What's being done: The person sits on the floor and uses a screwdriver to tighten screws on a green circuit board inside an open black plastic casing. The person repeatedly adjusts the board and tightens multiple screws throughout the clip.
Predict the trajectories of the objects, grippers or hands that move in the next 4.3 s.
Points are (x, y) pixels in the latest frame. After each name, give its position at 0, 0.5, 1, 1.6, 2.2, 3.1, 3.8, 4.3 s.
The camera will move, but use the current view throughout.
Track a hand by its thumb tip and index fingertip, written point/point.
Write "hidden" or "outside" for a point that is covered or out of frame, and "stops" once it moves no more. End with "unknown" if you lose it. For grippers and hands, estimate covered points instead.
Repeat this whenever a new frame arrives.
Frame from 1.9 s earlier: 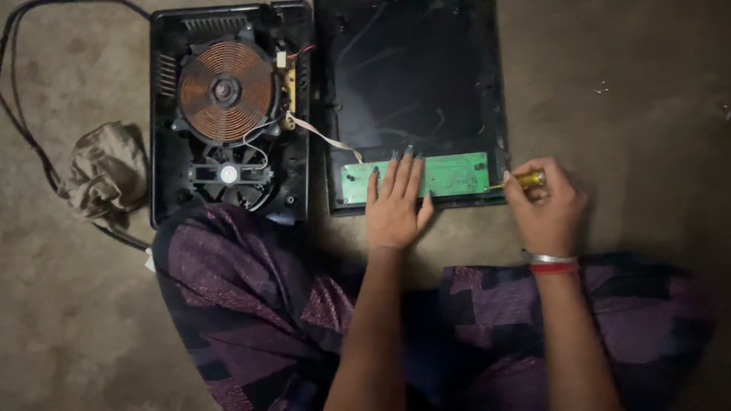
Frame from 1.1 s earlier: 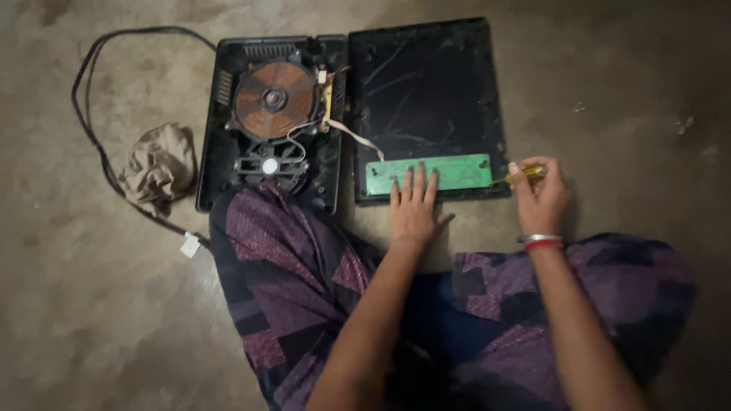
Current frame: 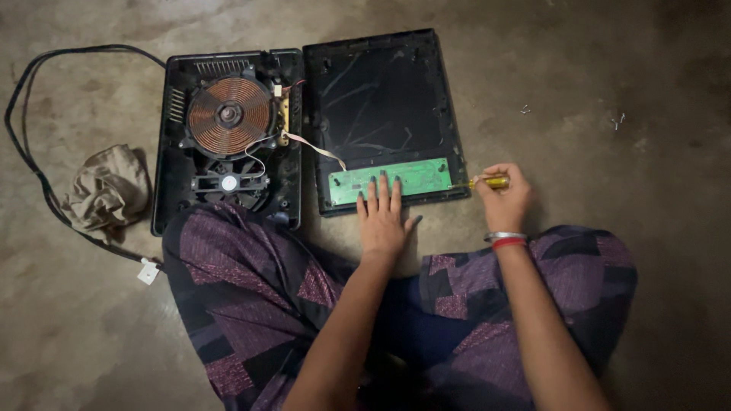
yellow-handled screwdriver: (482, 184) (481, 182) (477, 186) (477, 185) (467, 174) (465, 184) (452, 185) (461, 187)
left hand: (418, 218)/(395, 179) (419, 218)/(396, 179) (418, 218)/(396, 179) (419, 218)/(396, 178) (420, 219)/(399, 176) (356, 171)/(337, 130) (355, 157)/(329, 119) (354, 153)/(327, 120)
right hand: (477, 179)/(488, 172) (475, 183)/(484, 171) (473, 185)/(480, 175) (471, 185)/(479, 175) (478, 157)/(475, 160) (466, 178)/(474, 176) (468, 186)/(469, 186) (465, 184)/(472, 180)

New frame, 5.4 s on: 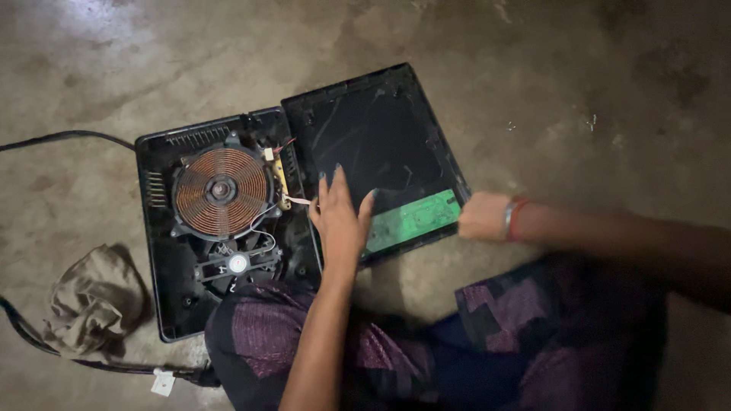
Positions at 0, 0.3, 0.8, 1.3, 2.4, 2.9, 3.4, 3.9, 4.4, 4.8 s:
yellow-handled screwdriver: (475, 208) (475, 207) (476, 207) (493, 218) (495, 204) (495, 205) stops
left hand: (372, 197)/(337, 170) (369, 196)/(334, 172) (368, 195)/(333, 172) (366, 195)/(332, 172) (352, 210)/(320, 187) stops
right hand: (476, 225)/(477, 223) (479, 204)/(476, 204) (478, 196)/(481, 191) (490, 225)/(489, 219) (490, 207)/(501, 194) (490, 208)/(500, 197) (488, 208)/(498, 197) (487, 209)/(497, 199) (488, 208)/(499, 200) (488, 209)/(496, 205)

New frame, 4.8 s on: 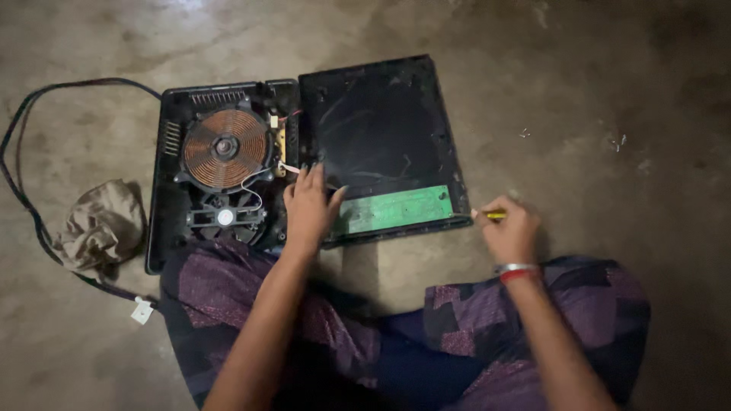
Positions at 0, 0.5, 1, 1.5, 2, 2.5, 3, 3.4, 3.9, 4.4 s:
yellow-handled screwdriver: (482, 215) (473, 208) (464, 211) (474, 212) (477, 213) (481, 212) (469, 213) (477, 212) (484, 213) (483, 216)
left hand: (343, 190)/(317, 164) (357, 190)/(334, 161) (306, 141)/(283, 123) (310, 138)/(288, 122) (313, 140)/(291, 125) (314, 141)/(293, 127) (320, 148)/(297, 132) stops
right hand: (474, 212)/(483, 210) (473, 198)/(476, 206) (467, 199)/(472, 197) (476, 214)/(480, 213) (486, 217)/(473, 214) (479, 214)/(477, 213) (468, 215)/(473, 210) (478, 211)/(486, 210) (483, 215)/(481, 212) (485, 217)/(482, 215)

